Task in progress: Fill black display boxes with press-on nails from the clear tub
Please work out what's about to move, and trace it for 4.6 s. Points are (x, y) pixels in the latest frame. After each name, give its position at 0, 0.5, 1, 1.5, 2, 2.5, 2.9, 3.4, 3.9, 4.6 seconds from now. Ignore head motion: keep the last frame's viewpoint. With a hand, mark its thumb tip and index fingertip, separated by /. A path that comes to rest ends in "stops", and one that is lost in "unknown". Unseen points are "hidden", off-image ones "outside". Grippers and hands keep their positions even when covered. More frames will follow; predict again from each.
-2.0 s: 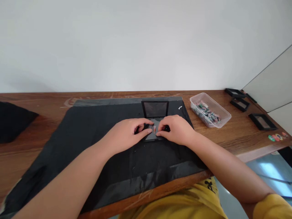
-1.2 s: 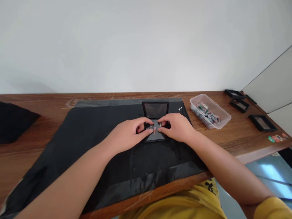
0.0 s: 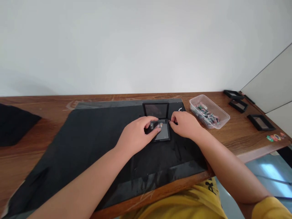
purple press-on nail: hidden hidden hidden hidden hidden (164, 128) (163, 128) (162, 123) stops
left hand: (159, 127)/(157, 122) (158, 127)/(156, 119) (154, 130)/(154, 123) (154, 130)/(152, 125) (153, 132)/(153, 125) (152, 132)/(151, 119) (152, 132)/(151, 119) (150, 127)/(150, 123) (151, 129)/(145, 132) (153, 131)/(151, 128)
right hand: (172, 122)/(171, 123) (166, 125)/(162, 127) (164, 127)/(160, 127) (162, 131)/(159, 131) (163, 127)/(159, 123) (162, 125)/(159, 123) (163, 125)/(159, 125) (164, 123)/(158, 121) (165, 123)/(157, 119) (162, 130)/(156, 119)

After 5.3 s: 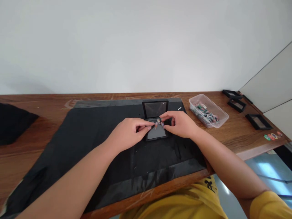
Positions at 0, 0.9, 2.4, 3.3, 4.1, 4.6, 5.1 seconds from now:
left hand: (150, 126)/(154, 126) (147, 122)/(146, 124) (150, 125)/(148, 125) (153, 126)/(152, 120) (153, 127)/(152, 123) stops
right hand: (165, 127)/(158, 119) (162, 126)/(155, 119) (161, 128)/(154, 117) (160, 126)/(155, 117) (199, 99)/(195, 101) (199, 114)/(198, 111) (205, 112)/(201, 110)

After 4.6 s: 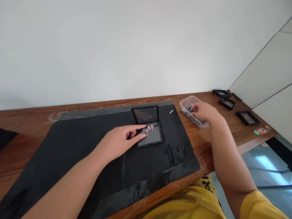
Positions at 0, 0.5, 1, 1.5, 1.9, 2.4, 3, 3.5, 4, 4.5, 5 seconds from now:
small pink glitter press-on nail: hidden hidden hidden (191, 103) (156, 131) (157, 126) (158, 126) (157, 126) (156, 127) stops
right hand: (192, 115)/(190, 112) (197, 113)/(193, 110) (201, 107)/(196, 101) (193, 103)/(188, 102) (161, 129)/(154, 131) (159, 124)/(156, 127) (165, 120)/(159, 120) (155, 130)/(155, 119) (156, 130)/(152, 120) (153, 134)/(152, 123) (155, 130)/(151, 121)

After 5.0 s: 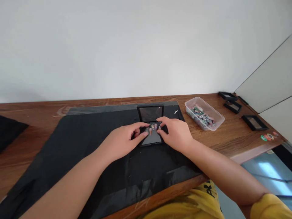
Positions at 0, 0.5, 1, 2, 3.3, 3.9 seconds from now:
right hand: (159, 130)/(155, 121) (160, 131)/(155, 123) (160, 130)/(155, 122) (160, 131)/(154, 124) (160, 130)/(154, 123) (171, 110)/(171, 111)

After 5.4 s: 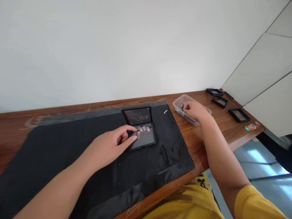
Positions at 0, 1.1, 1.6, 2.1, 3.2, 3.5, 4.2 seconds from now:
shiny silver press-on nail: hidden hidden (186, 104) (170, 107) (144, 145) (142, 145) (135, 143)
left hand: (136, 135)/(135, 134) (138, 135)/(135, 133) (138, 136)/(134, 133) (133, 130)/(125, 136) (149, 144)/(137, 150) (151, 146)/(143, 144) (137, 144)/(136, 142)
right hand: (186, 112)/(183, 112) (186, 112)/(183, 108) (189, 108)/(185, 104) (169, 109)/(171, 104) (141, 146)/(138, 131) (140, 150)/(137, 134) (176, 100)/(177, 98)

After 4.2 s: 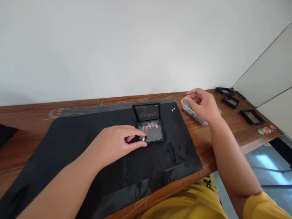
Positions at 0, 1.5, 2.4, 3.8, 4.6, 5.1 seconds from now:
handful of press-on nails: hidden (193, 107) (192, 100) (151, 158) stops
pale glitter press-on nail: hidden hidden hidden (154, 138) (150, 130) (150, 127)
left hand: (145, 140)/(143, 138) (145, 140)/(142, 136) (146, 136)/(143, 138) (153, 138)/(155, 138) (154, 132)/(149, 138) (153, 131)/(154, 133)
right hand: (185, 98)/(185, 97) (194, 114)/(189, 109) (189, 98)/(194, 94) (151, 143)/(155, 132) (149, 139)/(156, 127) (148, 128)/(157, 121)

